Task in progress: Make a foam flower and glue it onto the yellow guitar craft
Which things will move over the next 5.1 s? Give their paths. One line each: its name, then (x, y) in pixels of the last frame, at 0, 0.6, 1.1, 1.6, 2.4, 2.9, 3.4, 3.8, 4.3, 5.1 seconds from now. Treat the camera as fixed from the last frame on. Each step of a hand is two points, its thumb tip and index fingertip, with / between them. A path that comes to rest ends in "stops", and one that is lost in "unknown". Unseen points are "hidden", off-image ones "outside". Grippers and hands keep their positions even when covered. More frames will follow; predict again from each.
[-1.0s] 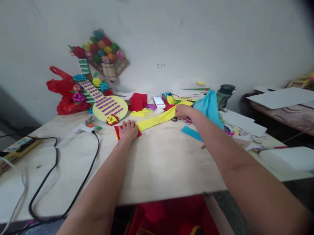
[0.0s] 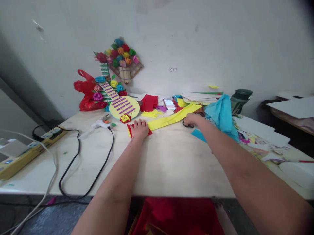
black-handled scissors: (187, 123) (172, 110) (151, 119) (150, 121) (149, 121) stops
left hand: (146, 124)/(144, 120) (147, 124)/(143, 119) (143, 125)/(139, 118) (125, 122)/(123, 124) (127, 127)/(125, 132) (132, 130)/(126, 132) (130, 129)/(126, 131) (129, 126)/(126, 131) (127, 128)/(126, 130) (135, 131)/(132, 128)
right hand: (187, 126)/(189, 126) (174, 113)/(171, 114) (149, 117)/(149, 120) (146, 119)/(148, 121) (145, 120)/(147, 122) (145, 121)/(147, 122) (144, 122)/(146, 123) stops

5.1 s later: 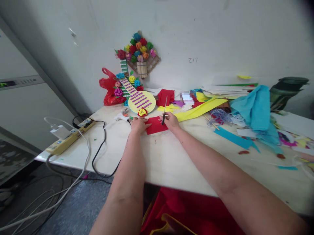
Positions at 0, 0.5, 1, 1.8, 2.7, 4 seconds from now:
black-handled scissors: (164, 114) (163, 115) (168, 110) (171, 116) (175, 120) (175, 120)
left hand: (151, 124)/(148, 121) (151, 124)/(145, 117) (151, 124)/(145, 118) (151, 124)/(144, 118) (148, 122)/(142, 118) (149, 121)/(141, 123)
right hand: (159, 116)/(161, 115) (159, 116)/(161, 117) (164, 111)/(165, 110) (168, 119)/(169, 116) (152, 129)/(153, 123) (156, 126)/(157, 121)

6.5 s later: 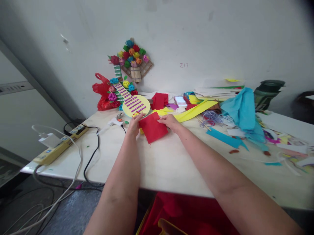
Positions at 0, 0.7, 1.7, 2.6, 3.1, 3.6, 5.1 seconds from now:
left hand: (144, 115)/(145, 116) (148, 122)/(149, 119) (151, 124)/(153, 120) (152, 121)/(151, 123) (150, 117)/(145, 123) (149, 117)/(146, 122) (151, 117)/(148, 121)

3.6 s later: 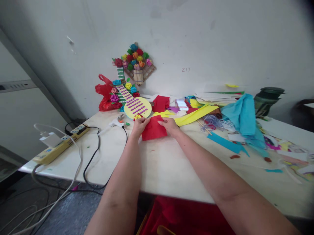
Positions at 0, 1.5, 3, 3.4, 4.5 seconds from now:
left hand: (151, 119)/(147, 124) (153, 120)/(150, 124) (155, 122)/(153, 124) (154, 120)/(153, 122) (151, 118)/(148, 125)
right hand: (157, 122)/(156, 120) (158, 123)/(153, 123) (157, 123)/(158, 126) stops

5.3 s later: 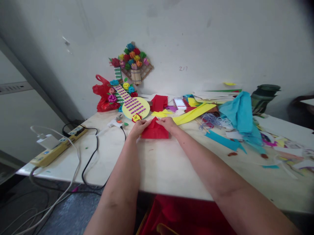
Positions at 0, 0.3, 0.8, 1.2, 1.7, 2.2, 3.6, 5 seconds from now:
left hand: (151, 121)/(148, 127) (152, 121)/(148, 126) (152, 121)/(148, 125) (152, 121)/(148, 125) (152, 121)/(148, 125) (152, 119)/(150, 124) (152, 122)/(153, 122) (148, 116)/(149, 118)
right hand: (156, 121)/(163, 125) (156, 121)/(161, 125) (156, 120)/(161, 125) (156, 120)/(160, 125) (155, 120)/(159, 125) (154, 124)/(155, 123) (156, 120)/(158, 121) (158, 119)/(160, 120)

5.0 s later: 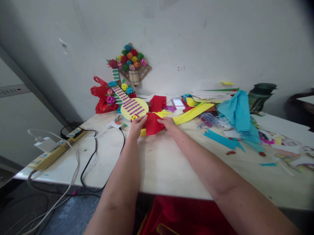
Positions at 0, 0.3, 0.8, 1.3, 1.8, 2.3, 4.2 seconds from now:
folded red paper sheet: (154, 124) (154, 125) (152, 128) (154, 133) (153, 131) (151, 126) (150, 123)
left hand: (146, 117)/(148, 119) (148, 119)/(148, 120) (145, 117)/(147, 116) (150, 127)/(152, 121) (149, 123)/(148, 121) (144, 119)/(142, 120) (142, 119)/(139, 120)
right hand: (157, 120)/(159, 121) (156, 121)/(158, 121) (155, 123)/(156, 123) (154, 127)/(155, 126) (156, 120)/(155, 119) (154, 126)/(157, 112) (159, 122)/(160, 117)

